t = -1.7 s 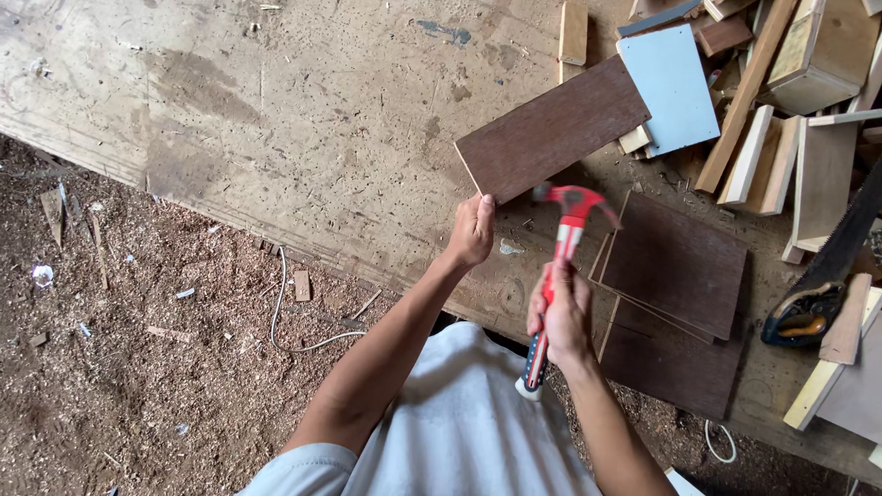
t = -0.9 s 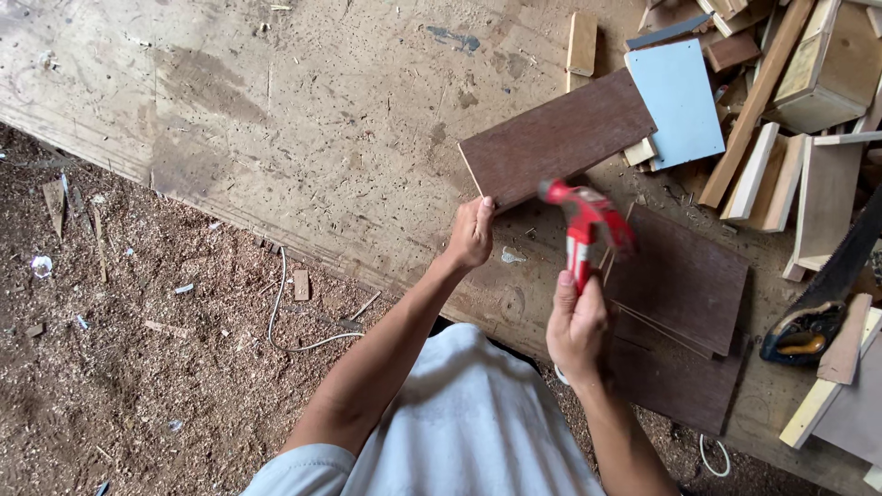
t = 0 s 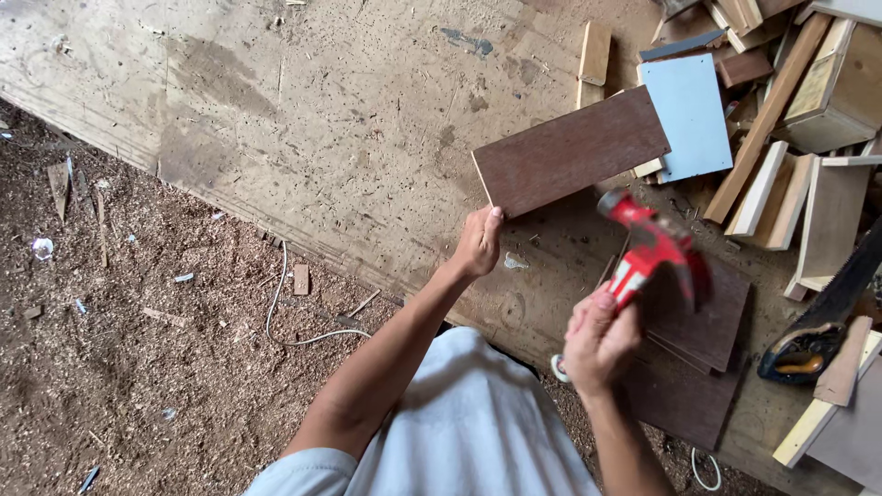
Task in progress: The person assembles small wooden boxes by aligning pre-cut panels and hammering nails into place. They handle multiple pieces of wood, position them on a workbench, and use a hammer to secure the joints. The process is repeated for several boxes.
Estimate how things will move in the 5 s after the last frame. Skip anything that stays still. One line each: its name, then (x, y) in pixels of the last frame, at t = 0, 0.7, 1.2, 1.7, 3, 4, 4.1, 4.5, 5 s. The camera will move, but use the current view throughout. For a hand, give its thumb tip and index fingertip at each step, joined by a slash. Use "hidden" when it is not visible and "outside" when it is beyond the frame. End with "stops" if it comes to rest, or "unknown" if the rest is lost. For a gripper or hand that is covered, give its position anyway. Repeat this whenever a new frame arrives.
red claw hammer: (627, 282) (555, 269) (602, 218) (557, 204) (586, 238) (639, 277) (567, 278) (672, 288) (608, 274)
L-shaped brown and gray panel assembly: (571, 153) (571, 158) (572, 176) (524, 137) (508, 134) (519, 137) stops
left hand: (494, 208)/(499, 225) (490, 206)/(502, 224) (513, 247)/(520, 229) (503, 232)/(512, 223) (498, 205)/(512, 208) (508, 208)/(520, 233) (508, 210)/(525, 231) (508, 212)/(503, 240) (502, 208)/(524, 227)
right hand: (604, 298)/(589, 295) (550, 282)/(547, 289) (565, 206)/(587, 221) (518, 202)/(542, 207) (587, 234)/(568, 250) (622, 294)/(620, 290) (560, 289)/(568, 298) (643, 309)/(635, 303) (603, 274)/(596, 297)

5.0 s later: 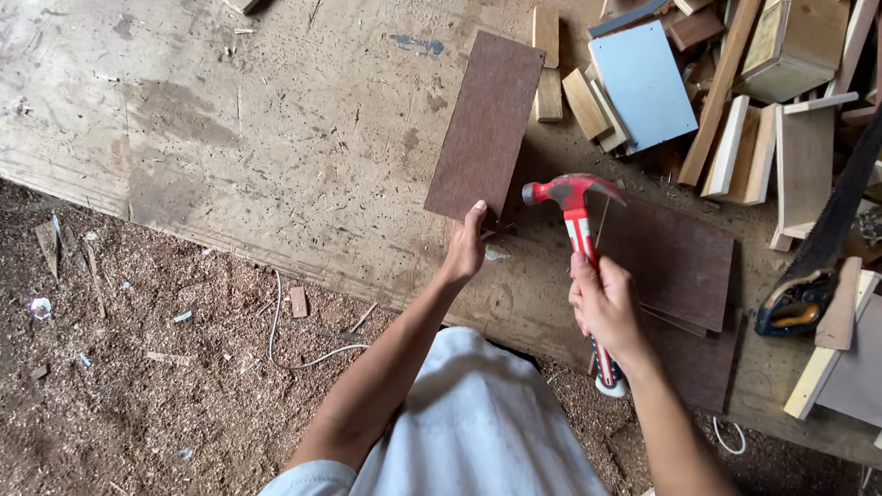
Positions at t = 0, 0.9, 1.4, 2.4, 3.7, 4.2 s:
red claw hammer: (584, 259) (611, 258) (610, 266) (562, 272) (551, 286) (600, 325)
L-shaped brown and gray panel assembly: (484, 130) (488, 134) (492, 133) (504, 134) (511, 135) (453, 148)
left hand: (477, 204)/(503, 220) (479, 206)/(492, 221) (481, 210)/(492, 236) (483, 207)/(506, 233) (489, 209)/(503, 226) (479, 228)/(474, 225)
right hand: (579, 260)/(576, 283) (593, 275)/(593, 276) (589, 284)/(591, 265) (554, 283)/(557, 287) (544, 298)/(547, 310) (594, 320)/(586, 337)

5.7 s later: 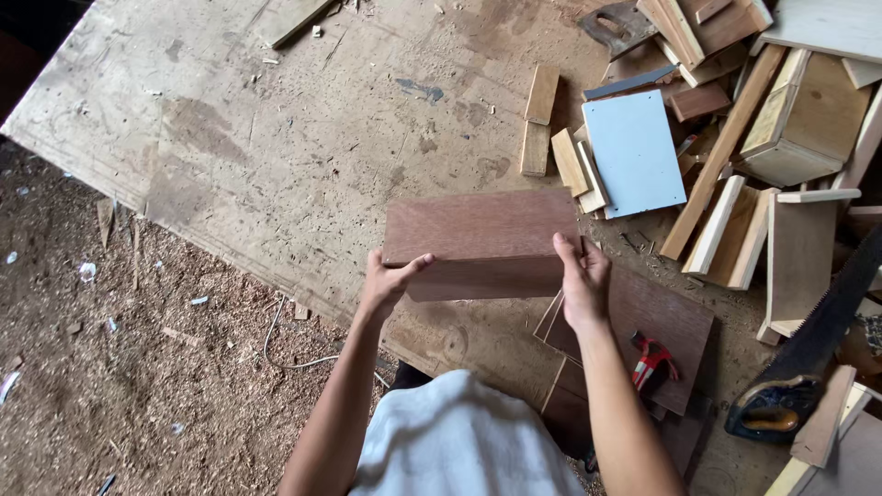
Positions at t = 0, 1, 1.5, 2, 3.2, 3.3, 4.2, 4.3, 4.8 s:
red claw hammer: (642, 375) (642, 375) (642, 375) (642, 375) (642, 375) (628, 400) (640, 370) (616, 364) (590, 357)
L-shaped brown and gray panel assembly: (481, 242) (477, 270) (487, 209) (483, 211) (487, 286) stops
large brown and gray panel: (648, 333) (648, 333) (648, 333) (648, 333) (648, 333) (648, 333) (719, 356) (762, 360) (861, 332)
left hand: (426, 260)/(403, 257) (427, 201)/(417, 231) (425, 195)/(409, 190) (424, 201)/(419, 197) (592, 382)/(600, 351) (610, 388)/(610, 358) (632, 417)/(623, 368) (602, 396)/(597, 362) (571, 382)/(576, 354)
right hand: (558, 242)/(559, 260) (559, 226)/(556, 247) (549, 238)/(551, 241) (543, 239)/(549, 234) (613, 370)/(639, 366) (616, 367)/(639, 364) (730, 397)/(727, 398) (775, 412)/(777, 417) (862, 399)/(873, 400)

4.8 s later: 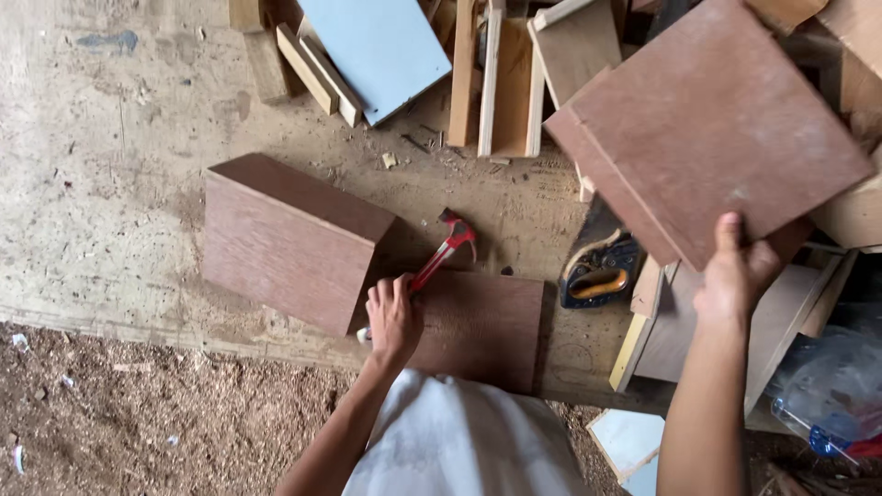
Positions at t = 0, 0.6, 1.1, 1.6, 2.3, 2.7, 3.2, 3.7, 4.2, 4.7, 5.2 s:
red claw hammer: (423, 273) (408, 287) stops
L-shaped brown and gray panel assembly: (292, 241) (292, 241) (292, 241) (292, 241) (288, 263) (284, 213) (308, 241) (316, 241) (373, 251) (358, 248) (345, 216)
large brown and gray panel: (717, 127) (647, 149) stops
narrow brown and gray panel: (611, 190) (591, 189) stops
left hand: (417, 304)/(411, 274) (414, 191)/(419, 160) (410, 197)/(399, 157) (280, 194)/(270, 180) (186, 211)/(194, 249) (194, 295)/(204, 311) (257, 320)/(255, 309) (176, 367)/(216, 388) (233, 282)/(258, 260) (268, 274)/(268, 273) (250, 241)/(251, 222)
right hand: (726, 212)/(746, 205) (455, 204)/(447, 191) (470, 186)/(460, 166) (455, 126)/(446, 127) (441, 132)/(436, 126) (476, 199)/(469, 199) (388, 213)/(388, 199) (410, 246)/(403, 245) (434, 277)/(439, 270) (422, 248)/(446, 251) (386, 191)/(385, 180)

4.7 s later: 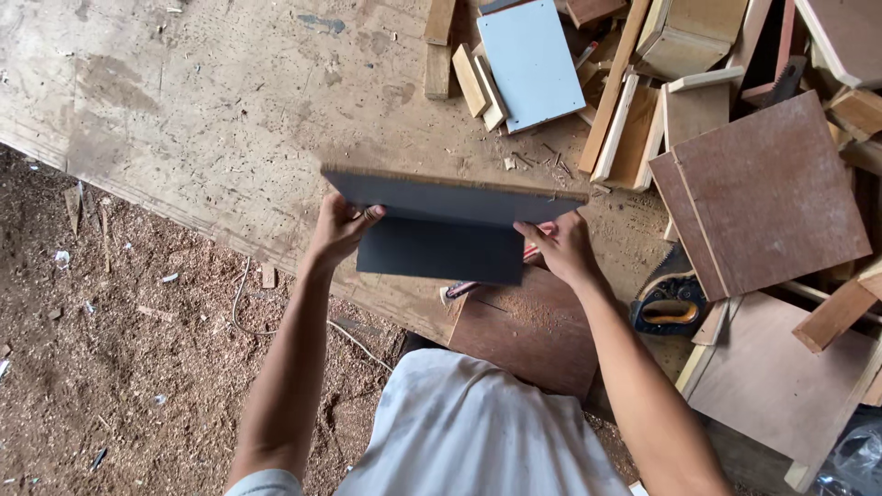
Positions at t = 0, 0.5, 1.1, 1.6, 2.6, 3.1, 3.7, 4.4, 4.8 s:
L-shaped brown and gray panel assembly: (448, 220) (432, 185) (425, 166) (415, 151) (413, 190) (406, 182) (432, 188) stops
left hand: (383, 210)/(379, 211) (369, 182)/(375, 166) (383, 136)/(370, 129) (397, 112)/(405, 104) (376, 146)/(363, 117) (367, 155)/(353, 121) (460, 244)/(463, 233) (488, 271)/(487, 263) (491, 265)/(484, 250)
right hand: (517, 228)/(535, 239) (495, 175)/(496, 166) (466, 204)/(484, 229) (480, 159)/(518, 131) (469, 212)/(480, 205) (457, 245)/(450, 246) (496, 268)/(493, 257) (621, 280)/(608, 283) (606, 308)/(601, 309)

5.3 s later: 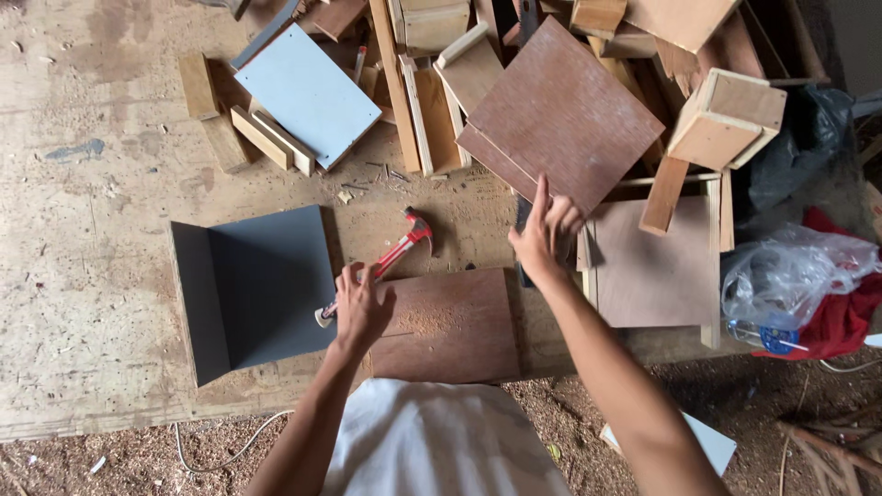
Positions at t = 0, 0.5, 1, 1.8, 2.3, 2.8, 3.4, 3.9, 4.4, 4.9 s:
L-shaped brown and gray panel assembly: (254, 291) (254, 291) (254, 291) (254, 291) (254, 291) (254, 291) (254, 291) (290, 312) (269, 308) (264, 294)
large brown and gray panel: (566, 116) (566, 129) (640, 90) (397, 261) (354, 175) (374, 160) stops
narrow brown and gray panel: (503, 163) (499, 163) (606, 95) (445, 247) (389, 164) (410, 131) (410, 131) (423, 129) (429, 150) (435, 179)
left hand: (389, 291)/(376, 265) (387, 282)/(384, 267) (386, 275)/(386, 268) (383, 281)/(377, 283) (343, 209)/(333, 213) (395, 247)/(381, 234) (369, 347)/(363, 336) (258, 338)/(219, 327) (223, 332)/(230, 343) (218, 318)/(213, 316)
right hand: (511, 233)/(548, 179) (513, 197)/(534, 144) (636, 109)/(647, 101) (454, 233)/(453, 237) (468, 261)/(472, 251) (486, 299)/(474, 298) (467, 290)/(463, 304) (446, 171)/(482, 121) (443, 202)/(482, 182) (428, 224)/(469, 207)

